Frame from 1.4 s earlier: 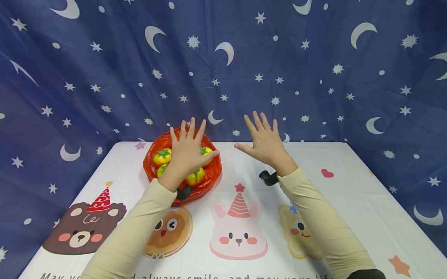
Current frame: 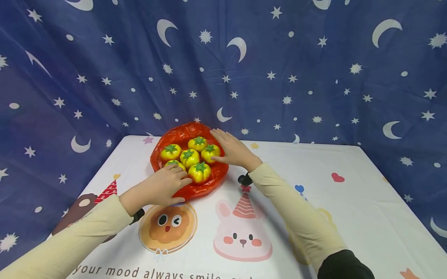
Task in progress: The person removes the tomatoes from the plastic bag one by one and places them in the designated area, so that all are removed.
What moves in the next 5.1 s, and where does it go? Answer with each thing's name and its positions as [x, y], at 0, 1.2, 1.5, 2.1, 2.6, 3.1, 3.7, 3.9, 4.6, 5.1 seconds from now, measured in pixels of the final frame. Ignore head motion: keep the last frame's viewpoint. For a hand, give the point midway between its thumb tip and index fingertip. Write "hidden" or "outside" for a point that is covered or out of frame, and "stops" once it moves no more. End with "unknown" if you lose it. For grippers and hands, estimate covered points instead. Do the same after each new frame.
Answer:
yellow-red tomato: [210, 153] [212, 154] [212, 154] [212, 154] [212, 152] [219, 146] [233, 140] [241, 140] [259, 147] [260, 151]
left hand: [187, 191] [178, 200] [179, 199] [179, 194] stops
right hand: [210, 145] [212, 150] [212, 152] [212, 153] [212, 151] [219, 146] [232, 140] [241, 140] [259, 146] [260, 151]

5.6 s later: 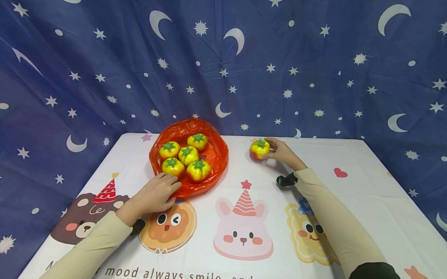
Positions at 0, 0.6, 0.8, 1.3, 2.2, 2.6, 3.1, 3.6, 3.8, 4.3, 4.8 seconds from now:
right hand: [262, 148] [263, 149] [264, 149] [267, 145] [238, 136] [215, 144] [203, 156] [199, 164] [200, 166] stops

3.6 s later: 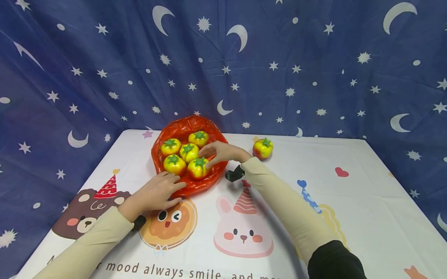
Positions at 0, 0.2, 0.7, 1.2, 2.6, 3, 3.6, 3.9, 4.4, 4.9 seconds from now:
yellow-red tomato: [199, 167] [199, 168] [199, 167] [199, 167] hidden hidden [223, 153] [239, 147] [264, 142] [284, 140]

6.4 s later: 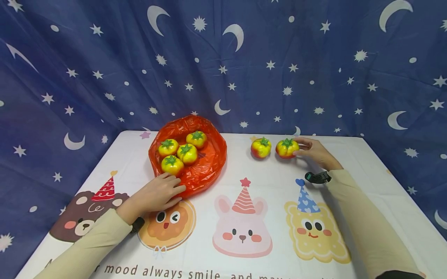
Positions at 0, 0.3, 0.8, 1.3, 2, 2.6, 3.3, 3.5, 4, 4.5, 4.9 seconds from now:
right hand: [292, 147] [291, 148] [292, 149] [294, 150] [295, 148] [294, 135] [273, 124] [265, 123] [244, 125] [225, 131] [211, 139]

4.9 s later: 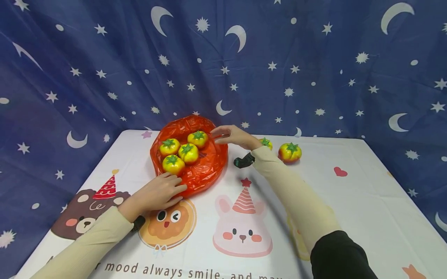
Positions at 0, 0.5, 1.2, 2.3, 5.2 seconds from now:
right hand: [212, 138] [200, 142] [193, 145] [193, 149] unknown

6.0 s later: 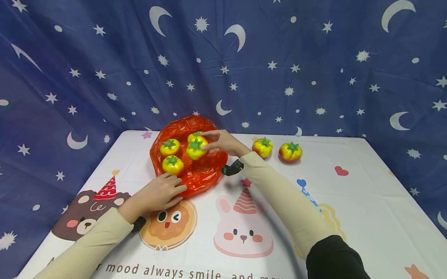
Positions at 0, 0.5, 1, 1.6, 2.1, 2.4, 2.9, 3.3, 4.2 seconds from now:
yellow-red tomato: [199, 148] [207, 141] [225, 138] [253, 137] [278, 135] [292, 135] [309, 138] [313, 142] [316, 151]

